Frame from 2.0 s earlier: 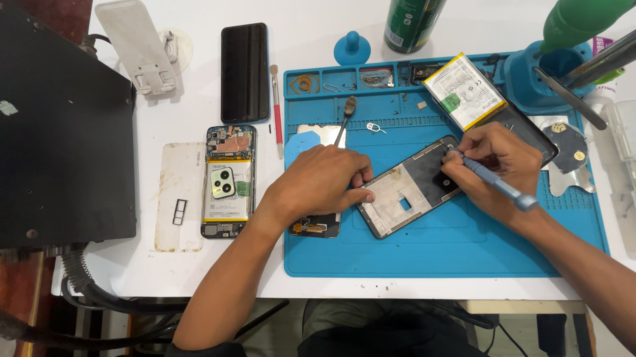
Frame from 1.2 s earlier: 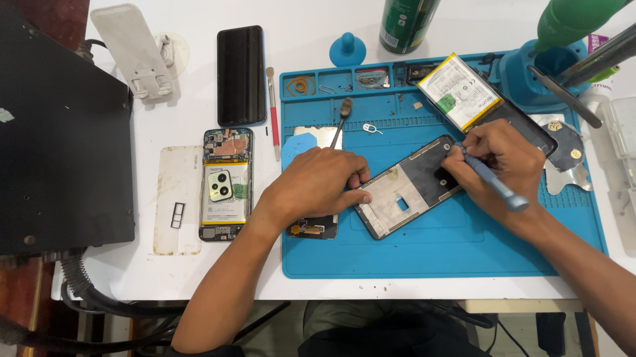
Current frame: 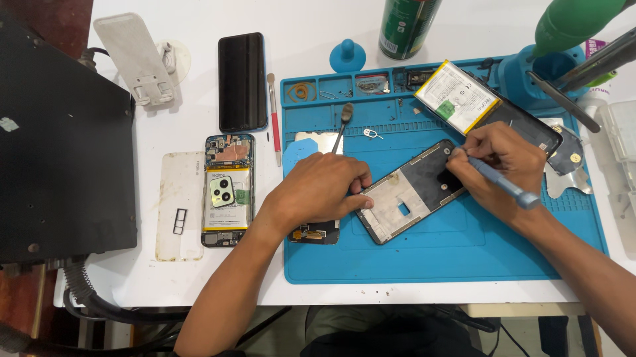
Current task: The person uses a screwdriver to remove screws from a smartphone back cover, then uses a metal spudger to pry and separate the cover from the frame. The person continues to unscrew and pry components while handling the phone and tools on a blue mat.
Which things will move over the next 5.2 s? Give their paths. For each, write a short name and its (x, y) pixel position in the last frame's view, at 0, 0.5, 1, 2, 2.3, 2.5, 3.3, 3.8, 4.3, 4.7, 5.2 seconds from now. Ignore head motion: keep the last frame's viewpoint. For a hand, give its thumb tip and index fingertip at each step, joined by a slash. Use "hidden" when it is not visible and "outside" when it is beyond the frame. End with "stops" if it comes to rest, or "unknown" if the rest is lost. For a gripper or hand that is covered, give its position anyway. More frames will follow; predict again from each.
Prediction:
blue precision screwdriver: (495, 177) (494, 177) (496, 180) (485, 184) (458, 205) (468, 195) (455, 199) (466, 177) (475, 144) (448, 165) (451, 161)
right hand: (454, 148)/(476, 158) (452, 150)/(472, 156) (451, 154)/(475, 164) (448, 155)/(471, 161) (413, 184)/(435, 184) (422, 177)/(443, 177) (417, 178)/(437, 175) (415, 172)/(427, 178) (428, 140)/(444, 155) (406, 151)/(423, 160) (405, 162)/(422, 174)

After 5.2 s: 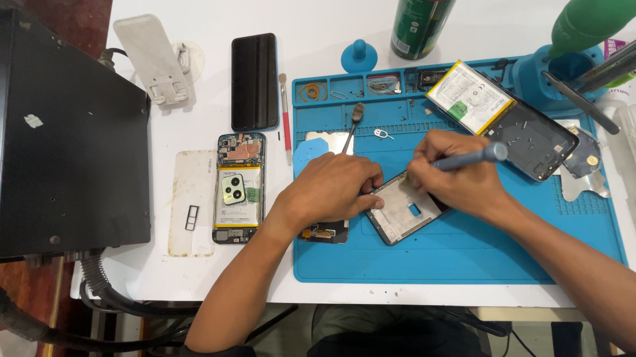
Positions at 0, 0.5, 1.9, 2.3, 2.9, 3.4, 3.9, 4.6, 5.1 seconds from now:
blue precision screwdriver: (461, 161) (480, 134) (483, 139) (482, 135) (488, 166) (493, 176) (495, 174) (496, 172) (445, 206)
right hand: (415, 161)/(432, 173) (432, 141)/(441, 151) (434, 140)/(450, 154) (431, 136)/(451, 150) (443, 163)/(459, 157) (439, 171)/(466, 170) (442, 161)/(471, 165) (442, 160)/(470, 166) (402, 203)/(419, 197)

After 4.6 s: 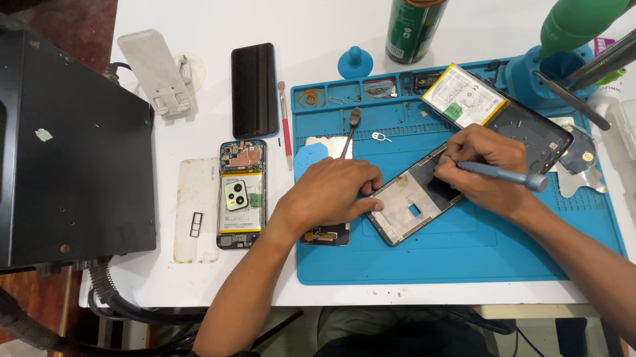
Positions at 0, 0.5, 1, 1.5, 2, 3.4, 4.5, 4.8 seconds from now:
blue precision screwdriver: (493, 173) (443, 208) (443, 210) (443, 211) (455, 201) (462, 195) (423, 214) (422, 218)
left hand: (381, 210)/(371, 192) (380, 213)/(365, 194) (377, 220)/(364, 195) (377, 220)/(366, 196) (376, 220)/(364, 196) (377, 221)/(365, 195) (360, 226)/(364, 198) (359, 225)/(364, 198)
right hand: (439, 162)/(467, 167) (401, 206)/(417, 199) (400, 206)/(419, 201) (399, 208)/(417, 203) (406, 193)/(424, 189) (417, 182)/(435, 181) (385, 222)/(401, 215) (383, 224)/(400, 216)

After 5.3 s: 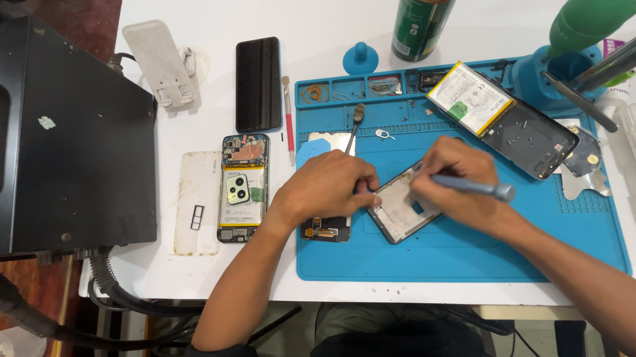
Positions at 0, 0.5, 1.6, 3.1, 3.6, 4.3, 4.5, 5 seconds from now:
black and silver phone frame: (419, 192) (432, 190) (448, 167) (439, 205) (439, 207) (437, 207) (440, 206) (446, 206)
blue precision screwdriver: (463, 184) (530, 157) (534, 151) (451, 187) (448, 181) (445, 181) (448, 179) (484, 156)
left hand: (377, 203)/(369, 195) (408, 179)/(406, 162) (430, 198)/(416, 139) (385, 192)/(383, 169) (384, 192)/(381, 173) (384, 195)/(382, 174) (379, 215)/(381, 172) (387, 219)/(395, 159)
right hand: (415, 179)/(428, 178) (473, 130)/(491, 133) (491, 108)/(500, 108) (409, 184)/(423, 174) (407, 180)/(424, 174) (406, 180)/(423, 173) (407, 175)/(424, 172) (437, 144)/(451, 142)

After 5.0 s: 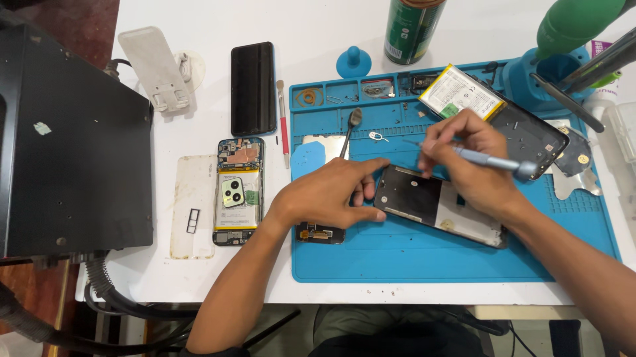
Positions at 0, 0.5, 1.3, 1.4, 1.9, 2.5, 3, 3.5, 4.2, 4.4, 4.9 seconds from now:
black and silver phone frame: (439, 206) (465, 175) (462, 171) (461, 170) (431, 172) (424, 178) (394, 155) (367, 152) (290, 116) (289, 117) (343, 117)
blue precision screwdriver: (475, 157) (552, 114) (558, 115) (552, 117) (487, 125) (439, 140) (455, 158) (474, 178) stops
black toothbrush: (345, 148) (345, 148) (345, 148) (345, 148) (345, 148) (345, 148) hidden hidden (340, 188) (352, 174) (431, 143)
left hand: (381, 220)/(388, 161) (401, 164)/(385, 174) (416, 173)/(415, 160) (414, 171)/(415, 159) (372, 166)/(381, 155) (378, 175)/(385, 166) (337, 122)/(391, 115) (316, 111)/(385, 101) (230, 92)/(300, 67) (228, 92)/(300, 69) (284, 91)/(360, 70)
right hand: (429, 145)/(443, 143) (506, 87)/(507, 91) (504, 92)/(506, 95) (500, 95)/(500, 100) (465, 134)/(482, 125) (453, 148)/(432, 152) (416, 163)/(412, 152) (425, 147)/(428, 160) (337, 176)/(354, 179) (342, 169)/(367, 184) (439, 151)/(429, 125)

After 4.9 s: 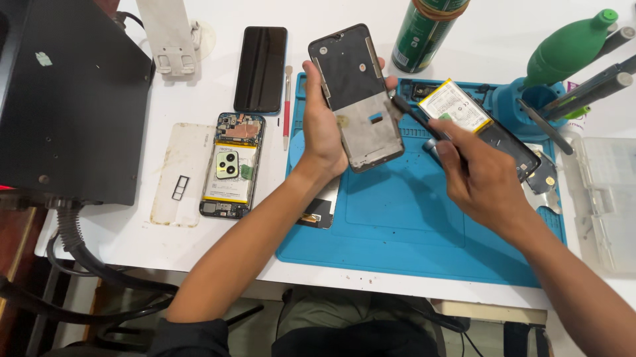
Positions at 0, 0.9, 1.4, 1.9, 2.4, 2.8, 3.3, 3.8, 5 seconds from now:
black and silver phone frame: (356, 98) (350, 96) (372, 113) (406, 144) (408, 152) (413, 163) (405, 160) stops
black toothbrush: (437, 132) (442, 145) (411, 181) (425, 175) (455, 138) (476, 122) (463, 121) (469, 134) (441, 154)
left hand: (304, 61)/(379, 56) (294, 72)/(368, 59) (326, 74)/(400, 77) (379, 93)/(439, 112) (389, 102)/(443, 122) (399, 111)/(451, 135) (395, 107)/(443, 138) (390, 99)/(435, 133) (395, 108)/(434, 135)
right hand: (438, 147)/(433, 121) (446, 169)/(434, 139) (426, 195)/(407, 171) (443, 184)/(425, 167) (455, 154)/(450, 136) (470, 145)/(465, 129) (466, 141)/(461, 124) (469, 153)/(464, 135) (456, 162)/(442, 152)

